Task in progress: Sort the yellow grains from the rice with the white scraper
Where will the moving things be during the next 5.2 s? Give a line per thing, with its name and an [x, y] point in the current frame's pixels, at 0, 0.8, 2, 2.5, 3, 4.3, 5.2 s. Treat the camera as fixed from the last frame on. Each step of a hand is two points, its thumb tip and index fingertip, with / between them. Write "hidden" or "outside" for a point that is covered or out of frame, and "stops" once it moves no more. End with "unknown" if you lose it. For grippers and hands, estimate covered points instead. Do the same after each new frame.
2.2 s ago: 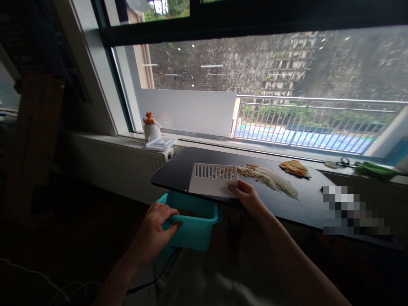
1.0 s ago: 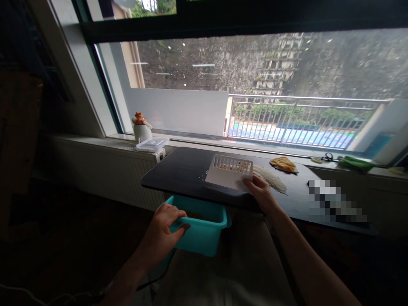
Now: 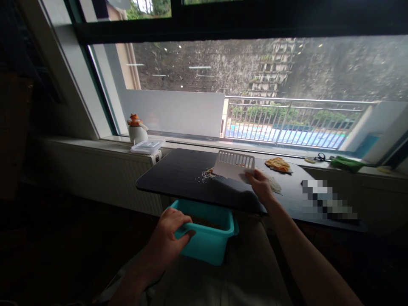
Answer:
white slotted scraper: [234, 166] [241, 176] [242, 164] [234, 168] [241, 170] [233, 175] [239, 169]
teal plastic bin: [202, 231] [205, 231] [208, 233] [208, 233] [209, 234] [209, 236] [209, 237]
left hand: [191, 228]/[193, 228] [194, 228]/[195, 228] [195, 231]/[197, 230] [198, 231]/[199, 230] [198, 232]/[199, 231] [197, 235]/[199, 234] [197, 235]/[198, 234]
right hand: [244, 172]/[243, 170] [253, 180]/[251, 178] [250, 172]/[251, 172] [243, 174]/[244, 174] [252, 177]/[251, 175] [249, 181]/[247, 178] [251, 175]/[249, 171]

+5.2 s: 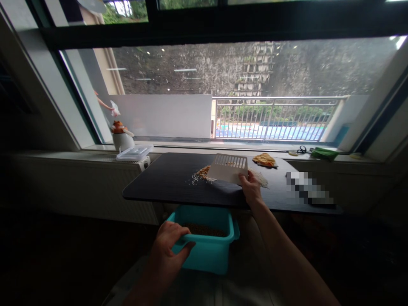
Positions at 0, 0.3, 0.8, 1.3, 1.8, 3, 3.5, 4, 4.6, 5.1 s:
white slotted scraper: [228, 168] [227, 169] [227, 167] [229, 165] [226, 166] [217, 172] [195, 180] [226, 165] [224, 166] [218, 169]
teal plastic bin: [202, 239] [202, 239] [201, 238] [201, 238] [201, 239] [196, 234] [186, 234] [189, 235] [194, 236] [190, 233]
left hand: [190, 239]/[191, 237] [190, 240]/[191, 238] [190, 239]/[191, 237] [190, 239]/[191, 236] [190, 240]/[190, 237] [185, 236]/[186, 234] [175, 235]/[176, 232] [178, 234]/[179, 232] [183, 236]/[184, 235] [181, 231]/[182, 229]
right hand: [239, 173]/[238, 169] [238, 174]/[238, 169] [237, 174]/[237, 169] [241, 172]/[241, 170] [237, 174]/[238, 171] [231, 178]/[232, 174] [210, 186]/[210, 181] [235, 173]/[236, 171] [235, 174]/[235, 172] [231, 176]/[231, 172]

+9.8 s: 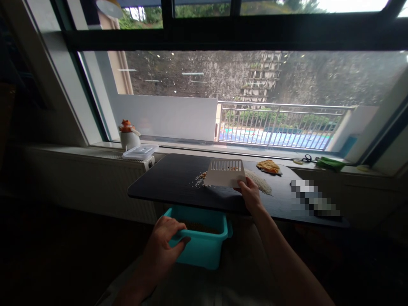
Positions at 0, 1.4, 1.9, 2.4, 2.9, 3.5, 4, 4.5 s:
white slotted scraper: [226, 173] [239, 172] [238, 172] [238, 172] [236, 171] [237, 174] [237, 175] [234, 174]
teal plastic bin: [196, 236] [200, 238] [202, 239] [203, 240] [203, 239] [203, 239] stops
right hand: [238, 180]/[237, 176] [248, 179]/[248, 178] [249, 180]/[249, 179] [248, 180]/[248, 178] [248, 179]/[247, 177] [251, 182]/[249, 179] [250, 182]/[249, 180] [247, 182]/[246, 179]

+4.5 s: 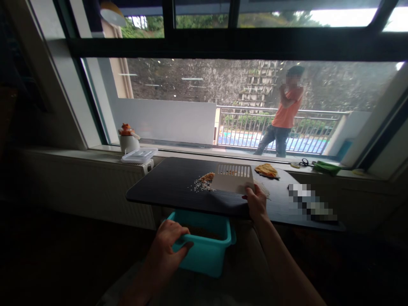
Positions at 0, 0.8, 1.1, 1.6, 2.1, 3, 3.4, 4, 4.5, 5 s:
white slotted scraper: [233, 178] [229, 177] [227, 176] [226, 176] [232, 175] [225, 176] [222, 181] [230, 174] [224, 173] [221, 173]
right hand: [246, 186]/[245, 183] [243, 185]/[241, 183] [239, 182]/[239, 180] [239, 183]/[238, 181] [242, 183]/[242, 182] [238, 184]/[237, 181] [237, 186]/[236, 183] [241, 183]/[241, 180] [234, 182]/[234, 179] [232, 180]/[233, 178]

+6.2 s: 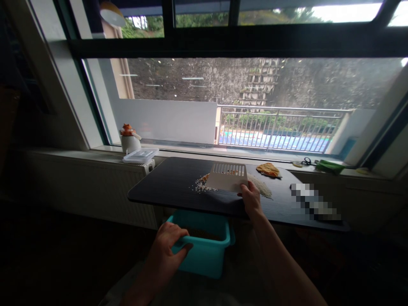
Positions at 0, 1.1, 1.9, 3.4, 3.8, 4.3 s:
white slotted scraper: [227, 177] [224, 175] [219, 181] [234, 175] [232, 176] [230, 175]

